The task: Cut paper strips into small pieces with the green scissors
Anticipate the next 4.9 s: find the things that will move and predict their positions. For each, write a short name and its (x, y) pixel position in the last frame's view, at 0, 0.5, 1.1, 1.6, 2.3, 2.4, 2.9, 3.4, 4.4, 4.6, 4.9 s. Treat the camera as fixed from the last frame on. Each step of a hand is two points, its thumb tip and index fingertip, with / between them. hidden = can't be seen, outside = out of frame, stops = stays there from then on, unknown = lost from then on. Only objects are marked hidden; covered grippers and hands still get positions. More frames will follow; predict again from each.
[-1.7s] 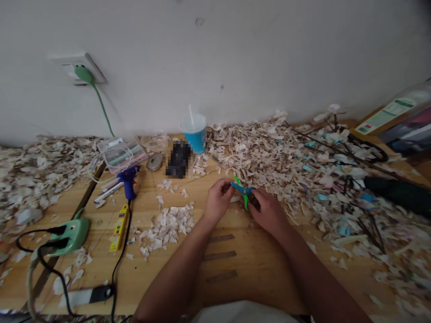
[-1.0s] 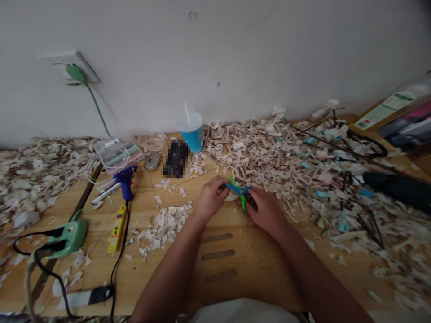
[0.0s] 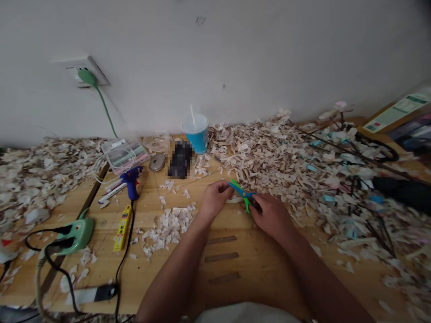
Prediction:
green and blue scissors: (244, 196) (313, 195) (315, 185) (330, 184) (320, 180) (321, 179) (309, 175) (317, 176) (255, 182) (250, 185) (249, 185)
left hand: (234, 188)/(235, 194) (190, 206)/(193, 204) (226, 223)/(224, 205) (272, 199)/(271, 176) (266, 131)/(261, 116) (267, 132)/(263, 121) (252, 152)/(242, 138) (255, 160)/(250, 151) (233, 168)/(229, 163) (231, 169)/(226, 165) (228, 169)/(224, 165)
right hand: (253, 205)/(251, 203) (284, 195)/(286, 184) (291, 187)/(289, 179) (305, 183)/(301, 178) (302, 180)/(297, 177) (301, 179)/(296, 176) (293, 177)/(290, 173) (300, 178)/(294, 175) (260, 193)/(263, 182) (256, 195)/(259, 185) (254, 195)/(257, 186)

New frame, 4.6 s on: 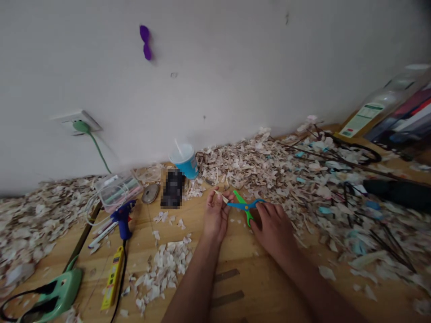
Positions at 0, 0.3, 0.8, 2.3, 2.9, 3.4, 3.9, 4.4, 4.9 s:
green and blue scissors: (246, 207) (245, 207) (247, 209) (245, 209) (248, 209) (245, 210) (253, 204) (248, 205) (272, 204)
off-white paper strip: (223, 197) (220, 197) (221, 198) (224, 198) (226, 197) (223, 198) (230, 196) (224, 196) (246, 202)
left hand: (221, 194)/(218, 189) (220, 195)/(216, 190) (224, 197)/(217, 189) (232, 202)/(217, 190) (237, 204)/(218, 187) (234, 204)/(219, 187) (241, 206)/(233, 195) (228, 200)/(223, 196) (242, 208)/(242, 201)
right hand: (253, 217)/(254, 206) (251, 218)/(253, 207) (254, 219)/(255, 208) (251, 221)/(257, 214) (253, 221)/(259, 214) (252, 223)/(256, 214) (258, 216)/(264, 208) (253, 218)/(253, 206) (258, 213)/(259, 204)

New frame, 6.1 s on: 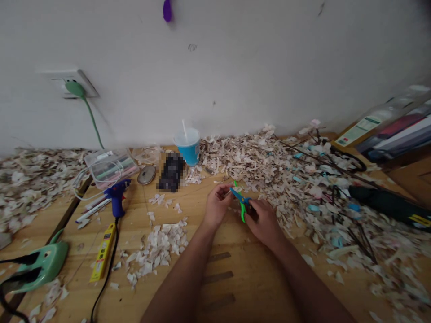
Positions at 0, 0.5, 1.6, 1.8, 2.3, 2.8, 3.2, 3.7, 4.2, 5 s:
left hand: (237, 192)/(233, 187) (238, 195)/(234, 190) (243, 195)/(239, 192) (232, 189)/(230, 190) (237, 192)/(233, 190) (237, 194)/(234, 191) (237, 194)/(233, 191) (237, 195)/(234, 193) stops
right hand: (245, 212)/(246, 209) (245, 212)/(246, 208) (248, 209)/(248, 201) (246, 210)/(247, 200) (246, 212)/(245, 204) stops

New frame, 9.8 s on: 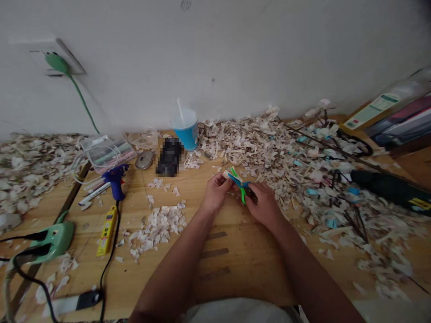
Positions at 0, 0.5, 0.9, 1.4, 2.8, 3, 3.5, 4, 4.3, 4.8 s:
left hand: (235, 178)/(233, 179) (232, 177)/(232, 183) (232, 181)/(233, 186) (232, 182)/(233, 185) (231, 182)/(231, 187) (231, 181)/(229, 188) (225, 173)/(224, 174) (234, 180)/(231, 179) (233, 182)/(232, 180) (233, 181)/(232, 182)

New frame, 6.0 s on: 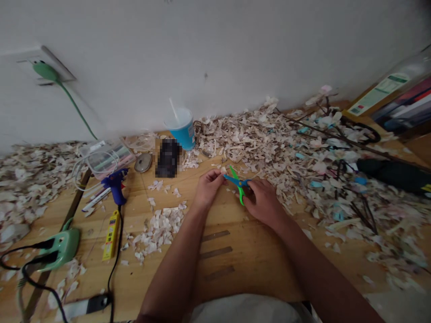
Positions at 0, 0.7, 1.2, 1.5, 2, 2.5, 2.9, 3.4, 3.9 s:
left hand: (226, 174)/(226, 175) (231, 179)/(229, 175) (228, 178)/(231, 177) (229, 179)/(231, 178) (231, 180)/(230, 181) (231, 182)/(229, 183) (231, 185)/(229, 189) (230, 179)/(229, 180) (231, 182)/(230, 184)

